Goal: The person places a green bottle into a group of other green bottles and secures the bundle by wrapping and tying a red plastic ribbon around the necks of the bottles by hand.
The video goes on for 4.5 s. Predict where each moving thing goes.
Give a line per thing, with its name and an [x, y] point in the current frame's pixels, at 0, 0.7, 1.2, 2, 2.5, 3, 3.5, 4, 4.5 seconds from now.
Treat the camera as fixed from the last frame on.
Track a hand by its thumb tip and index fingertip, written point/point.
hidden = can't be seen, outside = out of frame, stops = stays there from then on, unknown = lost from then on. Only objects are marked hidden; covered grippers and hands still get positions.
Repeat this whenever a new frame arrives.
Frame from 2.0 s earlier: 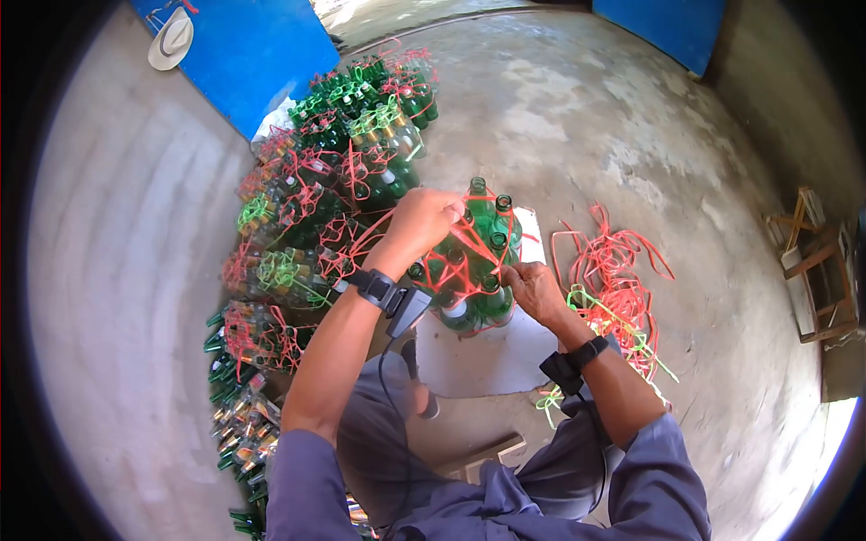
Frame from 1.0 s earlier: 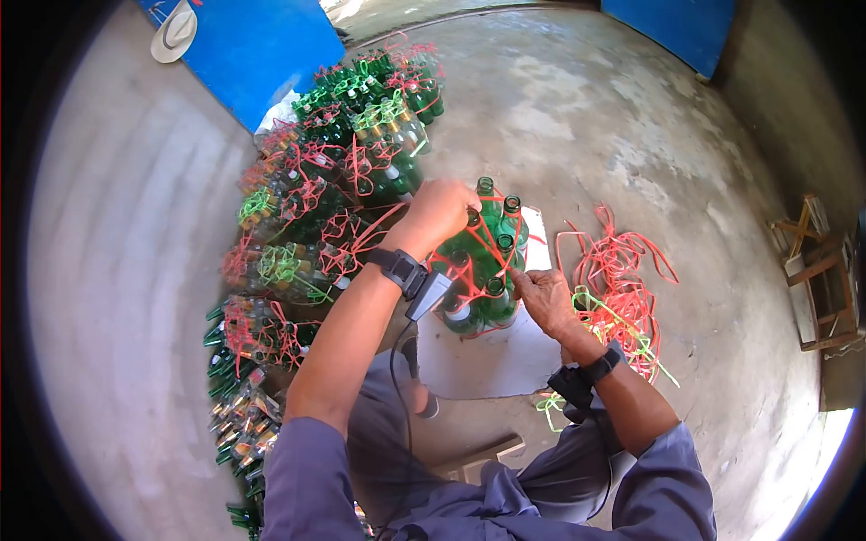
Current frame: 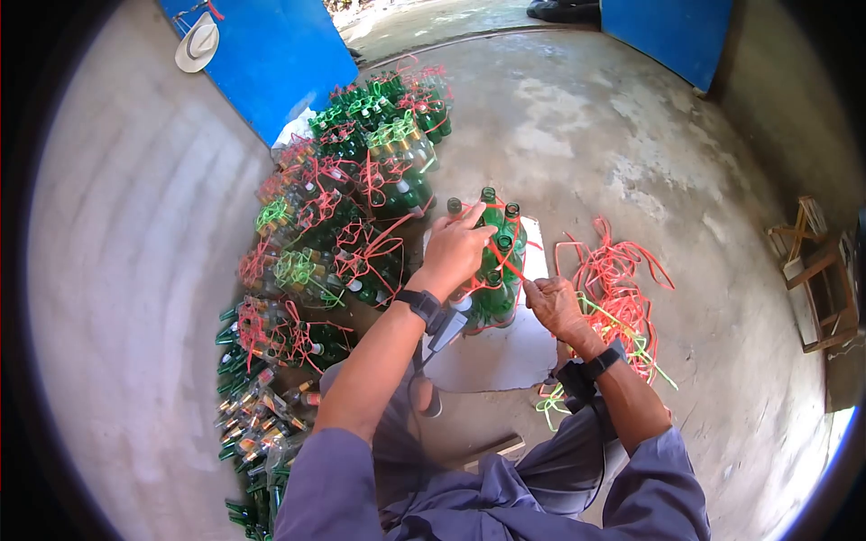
bundle of green glass bottles: [482, 265] [488, 263] [480, 262] [467, 259] [478, 257] [477, 260] [474, 280] [467, 285] [452, 288]
red plastic ribbon: [503, 261] [507, 263] [494, 258] [478, 259] [490, 258] [486, 262] [473, 298] [466, 303] [455, 306]
left hand: [483, 241]/[493, 232] [480, 249]/[490, 230] [512, 296]/[518, 289] [515, 317]/[517, 314] [521, 318]/[516, 318] [512, 324]/[507, 323] [462, 343]/[458, 342] [464, 352]/[459, 352] [465, 371]/[464, 368]
right hand: [527, 292]/[527, 295] [529, 288]/[527, 308] [527, 290]/[526, 314] [539, 275]/[551, 280] [532, 274]/[529, 269] [534, 283]/[534, 279] [498, 329]/[498, 330] [488, 340]/[484, 340] [459, 321]/[447, 326]

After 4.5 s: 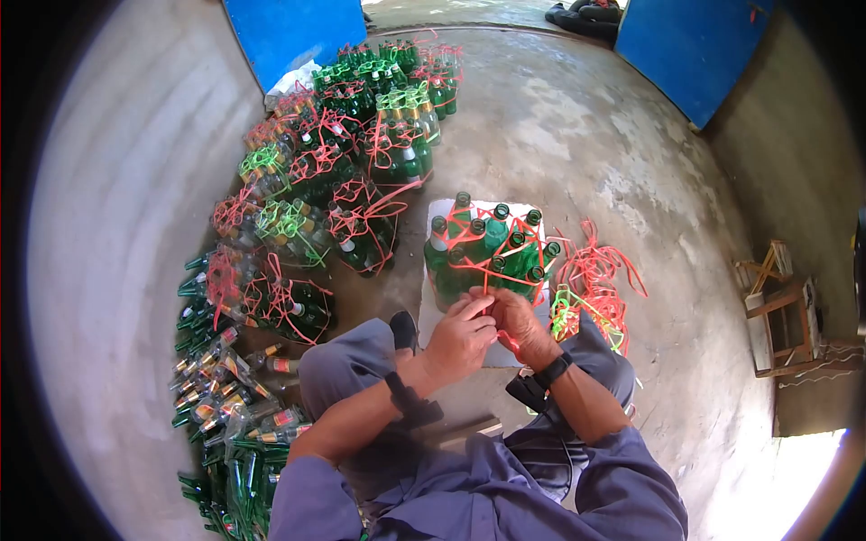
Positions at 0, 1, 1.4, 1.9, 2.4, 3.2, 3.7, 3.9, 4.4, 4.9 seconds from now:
red plastic ribbon: [487, 273] [512, 272] [510, 276] [510, 272] [493, 268] [493, 260] [497, 258] stops
left hand: [492, 339]/[492, 336] [496, 277]/[509, 251] [496, 272]/[510, 249] [495, 278]/[509, 252] [476, 268]/[482, 249] [484, 263]/[490, 259] [485, 255]/[484, 262] stops
right hand: [489, 289]/[473, 293] [493, 288]/[488, 291] [481, 316]/[479, 307] [487, 299]/[489, 306] [486, 296]/[481, 304] [496, 303]/[501, 308] [488, 304]/[495, 306] [498, 285]/[505, 290] [508, 245]/[512, 247] [516, 264]/[519, 268]

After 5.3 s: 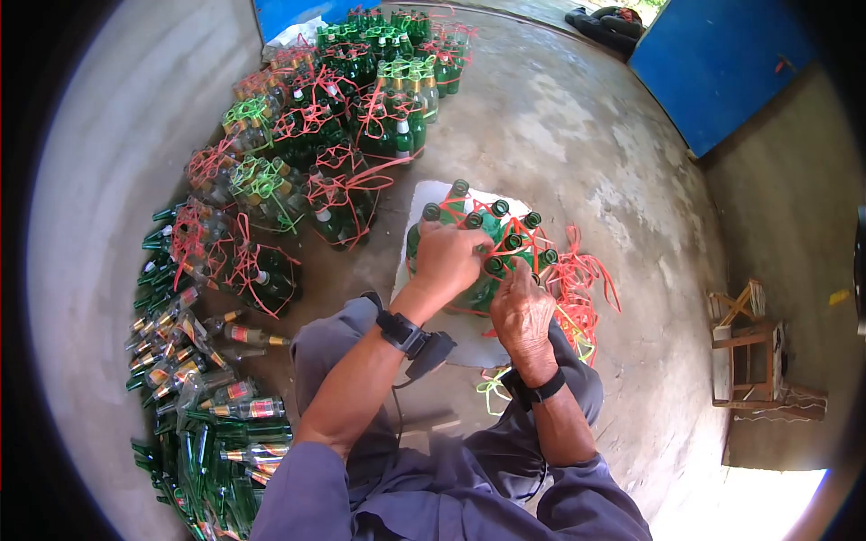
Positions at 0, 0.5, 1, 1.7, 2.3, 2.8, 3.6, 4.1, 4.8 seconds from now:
bundle of green glass bottles: [478, 249] [479, 249] [481, 250] [481, 252] [492, 253] [491, 256] [495, 258] [491, 256] [499, 256]
red plastic ribbon: [495, 252] [498, 252] [499, 253] [498, 270] [499, 270] [518, 274] stops
left hand: [475, 252]/[487, 249] [477, 252]/[484, 251] [477, 253]/[487, 256] [478, 250]/[487, 254] [495, 259]/[505, 255] [505, 270]/[509, 275] [502, 272]/[495, 270] [499, 274]/[495, 269] [512, 275]/[511, 268]
right hand: [512, 279]/[513, 271] [503, 288]/[505, 287] [502, 290]/[504, 293] [509, 295]/[507, 303] [486, 284]/[476, 285] [474, 285]/[476, 284] [490, 274]/[466, 295] [472, 288]/[468, 294] [487, 276]/[464, 296]

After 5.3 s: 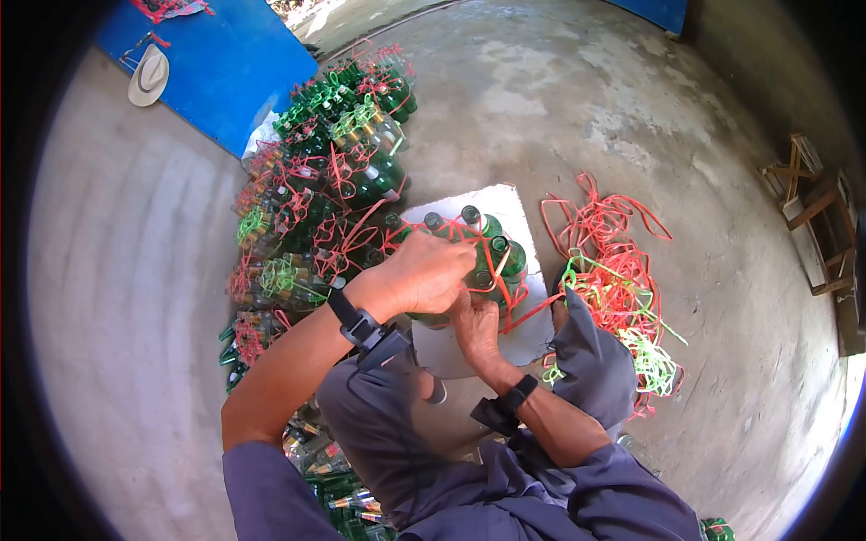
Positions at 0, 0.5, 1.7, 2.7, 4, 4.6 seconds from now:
red plastic ribbon: [484, 272] [466, 282] [456, 260] [464, 257] [483, 266] [493, 276]
left hand: [450, 281]/[456, 272] [457, 274]/[456, 273] [447, 230]/[451, 227] [451, 223]/[451, 226] [460, 279]/[467, 240] [464, 264]/[469, 236]
right hand: [460, 290]/[452, 313] [468, 308]/[462, 322] [468, 293]/[460, 308] [468, 294]/[459, 311] [482, 303]/[477, 318] [494, 306]/[492, 321]

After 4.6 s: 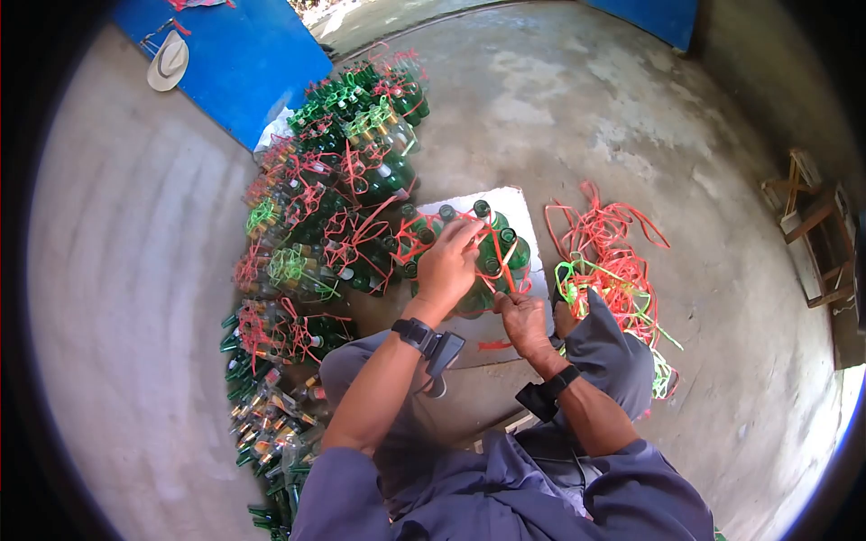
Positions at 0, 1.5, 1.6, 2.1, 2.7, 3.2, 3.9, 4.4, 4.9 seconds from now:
red plastic ribbon: [501, 265] [489, 248] [490, 248] [499, 260] stops
left hand: [474, 252]/[480, 226] [471, 246]/[476, 226] [471, 246]/[475, 225] [472, 247]/[477, 225] [473, 253]/[477, 228] [476, 256]/[495, 237] [482, 254]/[499, 229] [479, 239]/[488, 227] [493, 235]/[493, 233]
right hand: [500, 294]/[497, 309] [506, 250]/[516, 258] [506, 253]/[515, 261] [509, 259]/[507, 262] [507, 259]/[507, 271] [499, 275]/[502, 272] [498, 261]/[498, 269] [502, 266]/[509, 278] [508, 286]/[510, 288]

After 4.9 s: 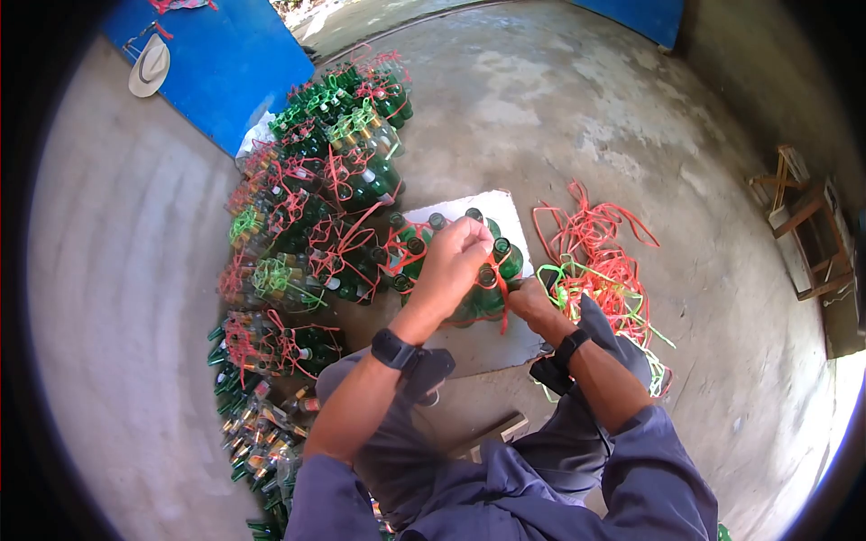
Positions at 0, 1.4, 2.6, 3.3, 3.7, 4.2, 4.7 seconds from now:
bundle of green glass bottles: [452, 266] [420, 290] [425, 284] stops
red plastic ribbon: [497, 273] [452, 327] [464, 325] stops
left hand: [489, 246]/[488, 244] [472, 398]/[476, 392] [445, 311]/[449, 306] [447, 310]/[448, 305] [449, 317]/[449, 311] [453, 321]/[452, 315] [451, 326]/[453, 319]
right hand: [501, 294]/[503, 296] [463, 333]/[466, 341] [468, 334]/[465, 335] [473, 317]/[477, 320] [464, 322]/[466, 324] stops

